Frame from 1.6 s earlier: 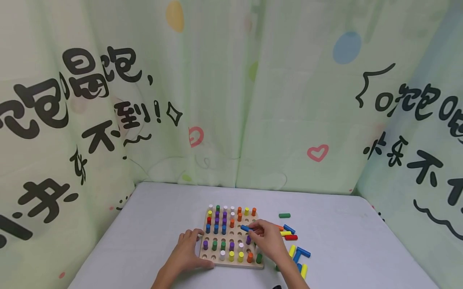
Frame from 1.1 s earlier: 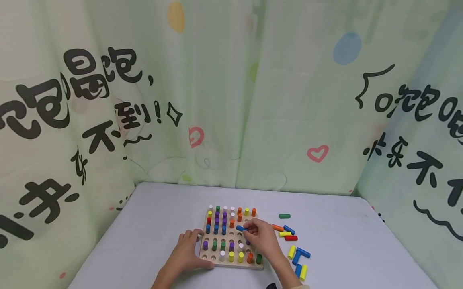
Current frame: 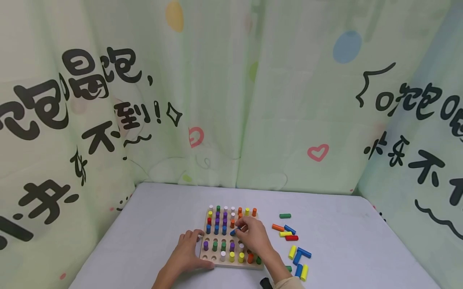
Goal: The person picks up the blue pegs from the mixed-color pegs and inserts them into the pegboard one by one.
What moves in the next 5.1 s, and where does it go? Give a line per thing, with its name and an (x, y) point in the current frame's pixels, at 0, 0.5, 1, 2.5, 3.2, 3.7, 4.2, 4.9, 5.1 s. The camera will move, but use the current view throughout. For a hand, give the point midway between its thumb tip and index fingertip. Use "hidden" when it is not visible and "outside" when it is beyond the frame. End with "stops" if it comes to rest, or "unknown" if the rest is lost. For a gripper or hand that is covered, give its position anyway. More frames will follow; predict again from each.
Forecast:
right hand: (241, 226) (240, 226) (244, 230) (282, 237) (301, 240) (310, 244) (312, 250) stops

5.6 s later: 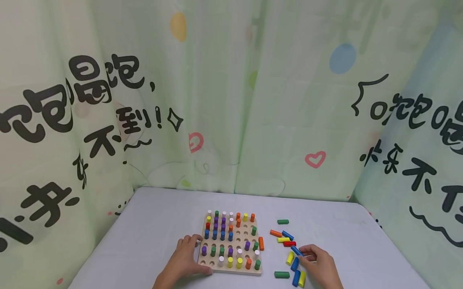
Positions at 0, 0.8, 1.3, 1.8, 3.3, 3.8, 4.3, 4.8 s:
blue peg: (297, 251) (283, 248) (273, 245) (266, 243) (247, 237) (242, 236) (240, 238) (238, 237)
right hand: (303, 251) (288, 247) (280, 245) (273, 243) (255, 232) (251, 232) (246, 232) (246, 231)

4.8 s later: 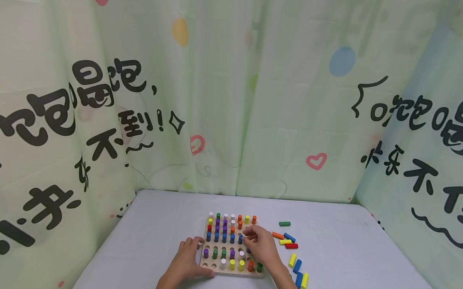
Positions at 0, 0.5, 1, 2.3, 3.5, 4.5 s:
right hand: (248, 233) (255, 236) (268, 241) (293, 251) (299, 259) (298, 260)

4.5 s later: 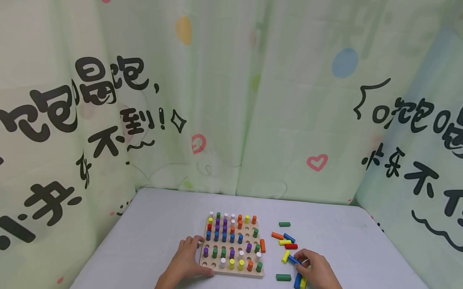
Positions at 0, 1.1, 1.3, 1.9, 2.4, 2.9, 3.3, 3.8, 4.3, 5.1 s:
blue peg: (294, 260) (277, 250) (273, 248) (264, 243) (258, 240) (252, 239) stops
right hand: (298, 260) (282, 249) (279, 247) (271, 241) (265, 238) (260, 235) (257, 235) (255, 233) (259, 235) (274, 249)

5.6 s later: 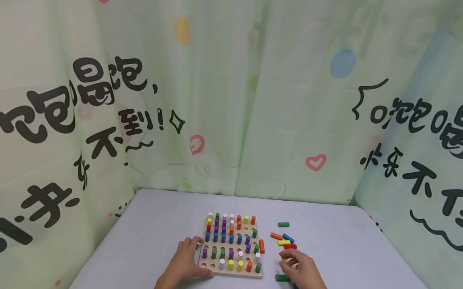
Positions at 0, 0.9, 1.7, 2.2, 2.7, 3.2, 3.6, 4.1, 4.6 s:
blue peg: (297, 282) (297, 282) (298, 280) (294, 272) (291, 268) (287, 261) (280, 255) (271, 248) (265, 246)
right hand: (283, 257) (294, 271) (295, 275) (293, 268) (290, 264) (286, 259) (283, 249) (275, 239) (269, 236)

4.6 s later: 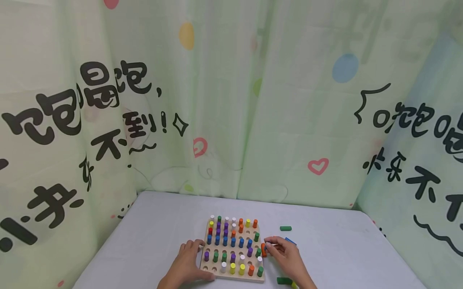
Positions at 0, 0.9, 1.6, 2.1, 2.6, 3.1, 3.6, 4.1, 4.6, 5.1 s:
blue peg: (268, 249) (257, 246) stops
right hand: (271, 240) (262, 239) (266, 240) (277, 240) (289, 242) (297, 242) stops

